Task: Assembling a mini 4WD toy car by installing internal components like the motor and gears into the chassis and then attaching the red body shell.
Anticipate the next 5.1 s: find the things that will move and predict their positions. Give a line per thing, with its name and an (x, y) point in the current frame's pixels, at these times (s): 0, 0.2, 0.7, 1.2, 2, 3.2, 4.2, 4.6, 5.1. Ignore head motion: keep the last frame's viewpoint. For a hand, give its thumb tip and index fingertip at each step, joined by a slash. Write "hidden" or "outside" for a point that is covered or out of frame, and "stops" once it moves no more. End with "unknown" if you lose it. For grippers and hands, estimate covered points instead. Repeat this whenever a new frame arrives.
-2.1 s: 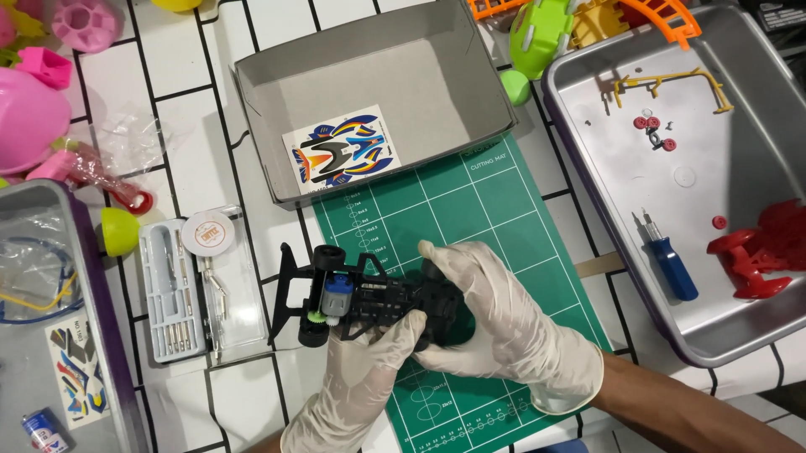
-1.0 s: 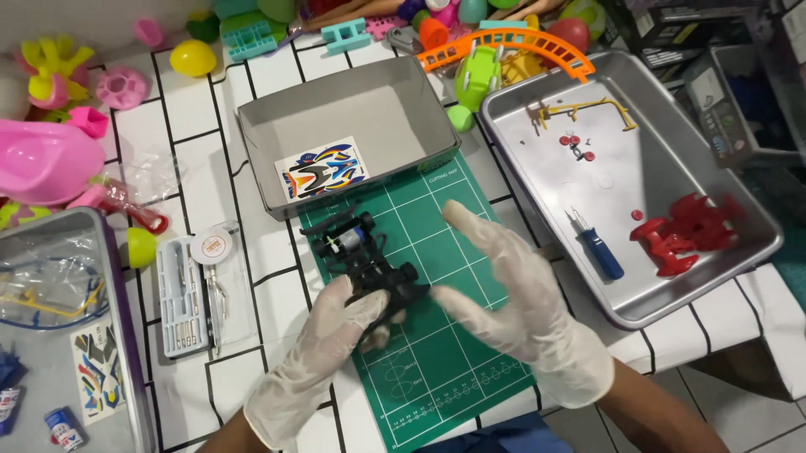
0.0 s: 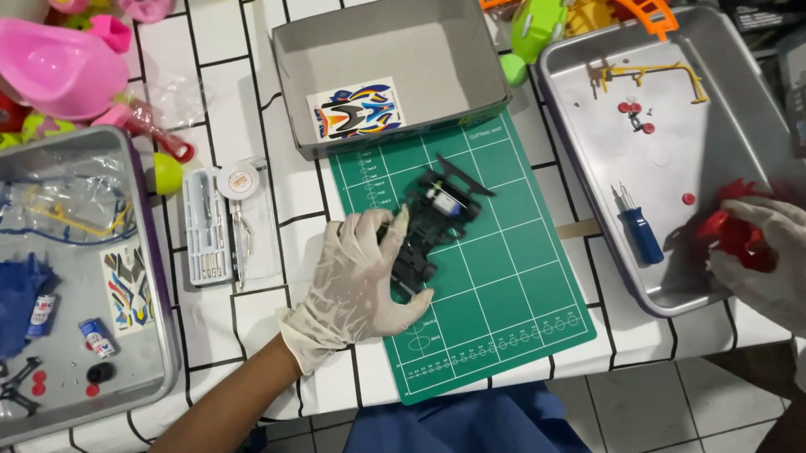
black toy car chassis: (428, 229) (440, 240) (440, 247) (447, 243) (425, 238) (448, 234) (446, 231) (452, 220) (452, 219)
red car body shell: (746, 232) (732, 225) (724, 210) (588, 219) (463, 220) (476, 198) (475, 191) (470, 214) (463, 212)
left hand: (432, 291)/(408, 210) (416, 291)/(423, 206) (400, 276)/(405, 206) (440, 298)/(422, 193) (454, 286)/(422, 179) (443, 259)/(422, 192) (436, 274)/(421, 189) (438, 281)/(405, 173) (425, 278)/(405, 176)
right hand: (710, 254)/(727, 206) (687, 249)/(718, 209) (681, 257)/(702, 198) (629, 298)/(590, 220) (474, 248)/(437, 172) (485, 223)/(477, 146) (533, 225)/(520, 116) (518, 241)/(484, 197) (508, 239)/(477, 190)

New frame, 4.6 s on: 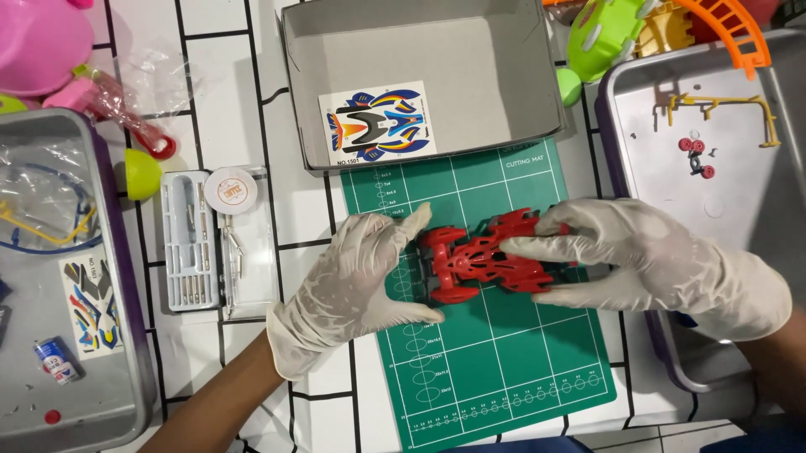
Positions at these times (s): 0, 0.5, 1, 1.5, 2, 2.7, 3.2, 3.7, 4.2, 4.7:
black toy car chassis: (472, 267) (471, 263) (474, 263) (477, 260) (478, 259) (484, 260) (461, 274) (453, 267) stops
red car body shell: (491, 258) (484, 254) (483, 254) (485, 255) (486, 254) (481, 259) (464, 263) stops
left hand: (447, 330)/(423, 208) (433, 320)/(422, 211) (434, 311)/(413, 214) (435, 310)/(415, 212) (436, 314)/(416, 212) (454, 311)/(464, 245) (454, 321)/(448, 234) (414, 333)/(398, 214) (418, 320)/(405, 213) (421, 324)/(405, 213)
right hand: (541, 293)/(512, 244) (529, 286)/(506, 237) (507, 273)/(489, 227) (495, 285)/(484, 231) (499, 274)/(485, 221) (533, 258)/(506, 210) (471, 295)/(452, 249) (467, 284)/(444, 250) (469, 281)/(445, 247) (461, 281)/(442, 247)

